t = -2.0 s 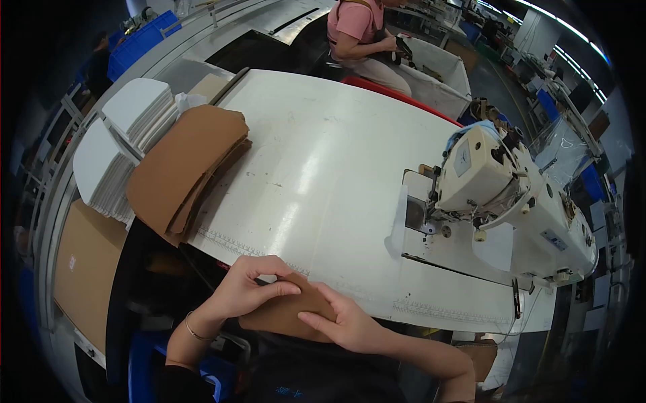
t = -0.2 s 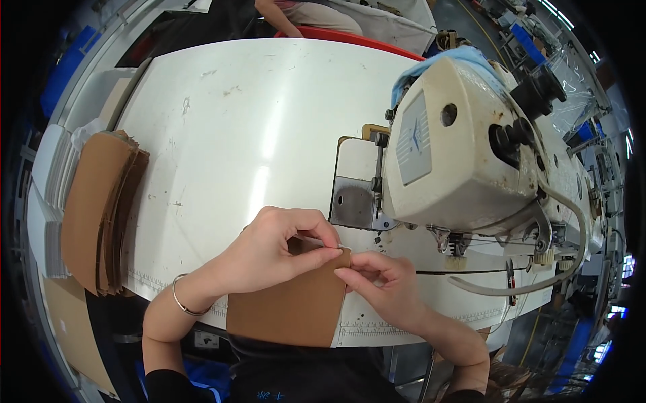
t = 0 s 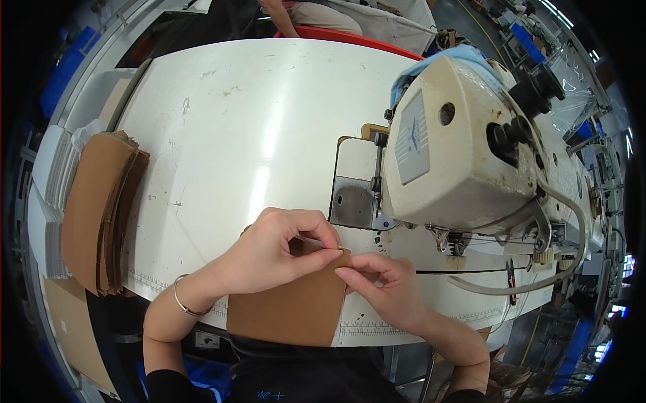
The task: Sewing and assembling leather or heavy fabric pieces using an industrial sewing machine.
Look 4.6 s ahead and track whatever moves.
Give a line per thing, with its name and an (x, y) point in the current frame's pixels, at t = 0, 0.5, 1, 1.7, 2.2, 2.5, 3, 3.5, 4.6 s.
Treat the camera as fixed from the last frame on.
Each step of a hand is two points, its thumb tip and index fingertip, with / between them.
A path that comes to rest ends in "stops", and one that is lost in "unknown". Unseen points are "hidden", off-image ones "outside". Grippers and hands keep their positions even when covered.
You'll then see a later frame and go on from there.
brown fabric panel with white backing: (288, 297) (295, 294) (306, 280) (311, 274) (307, 270) (306, 271) (305, 277) (310, 293) (308, 278)
left hand: (332, 254)/(330, 253) (345, 249)/(341, 238) (349, 241)/(364, 227) (342, 236)/(356, 225) (318, 350)/(333, 325) (310, 358)/(316, 352) (303, 361)/(308, 361) (308, 381)/(309, 380) (302, 348)/(312, 342)
right hand: (341, 276)/(337, 268) (362, 290)/(352, 283) (371, 276)/(362, 263) (380, 243)/(372, 235) (352, 352)/(345, 340) (345, 350)/(343, 348) (341, 358)/(339, 359) (345, 378)/(346, 376) (338, 378)/(334, 369)

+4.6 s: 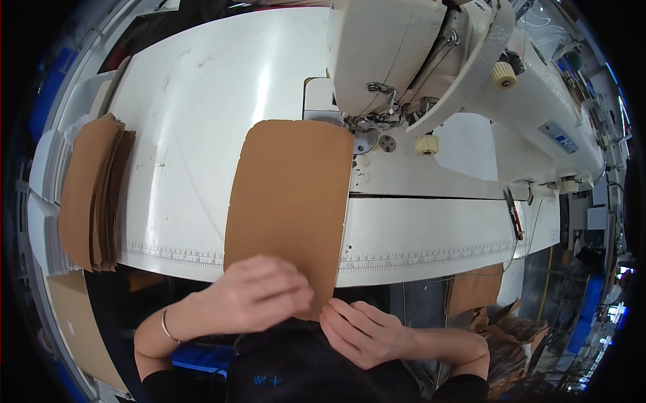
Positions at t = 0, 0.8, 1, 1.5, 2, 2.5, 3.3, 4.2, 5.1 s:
brown fabric panel with white backing: (290, 214) (296, 189) (295, 172) (276, 110) (260, 115) (265, 104) (281, 84) (285, 92) (270, 180)
left hand: (291, 291)/(300, 281) (332, 208)/(345, 176) (325, 228)/(342, 201) (316, 171)/(329, 157) (312, 204)/(336, 187) (307, 194)/(337, 177) (297, 155)/(317, 145) (276, 89)/(282, 66) (281, 202)/(291, 174)
right hand: (337, 328)/(331, 317) (361, 296)/(353, 282) (366, 264)/(356, 255) (375, 183)/(362, 180) (375, 201)/(357, 186) (369, 196)/(379, 190) (386, 177)/(386, 186) (374, 186)/(367, 174) (366, 249)/(350, 227)

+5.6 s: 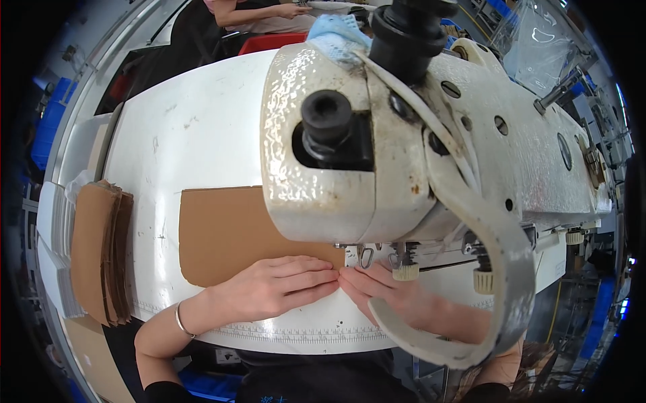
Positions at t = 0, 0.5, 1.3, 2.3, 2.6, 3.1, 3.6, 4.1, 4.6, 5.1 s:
brown fabric panel with white backing: (257, 238) (248, 201) (286, 266) (259, 182) (253, 170) (242, 194) (258, 230) (258, 182) (254, 172) (232, 187)
left hand: (301, 297)/(332, 281) (291, 257)/(325, 242) (315, 288)/(329, 261) (295, 268)/(331, 253) (293, 253)/(324, 238) (312, 249)/(319, 235) (305, 296)/(331, 277) (298, 250)/(326, 234) (302, 227)/(332, 209) (210, 183)/(209, 159)
right hand: (360, 298)/(343, 282) (371, 257)/(365, 246) (373, 264)/(375, 269) (368, 268)/(353, 251) (372, 252)/(377, 251) (369, 250)/(374, 252) (371, 276)/(348, 258) (374, 258)/(366, 239) (384, 249)/(363, 236) (345, 319)/(332, 310)

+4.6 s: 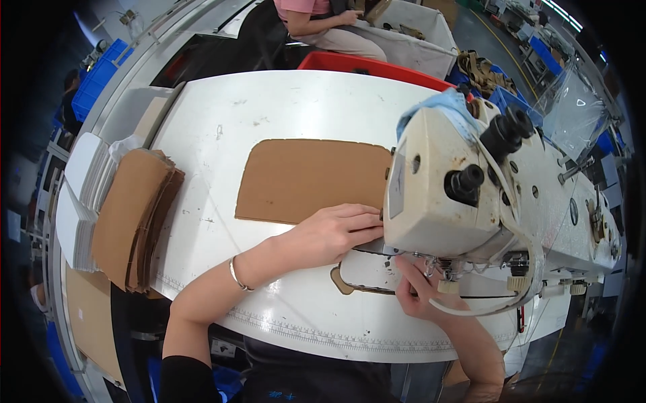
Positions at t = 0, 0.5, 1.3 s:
brown fabric panel with white backing: (315, 182) (288, 190) (502, 378)
left hand: (348, 241)/(379, 230) (268, 182)/(270, 159) (303, 322)/(319, 308)
right hand: (412, 274)/(398, 259) (369, 330)/(362, 318) (499, 389)/(515, 383)

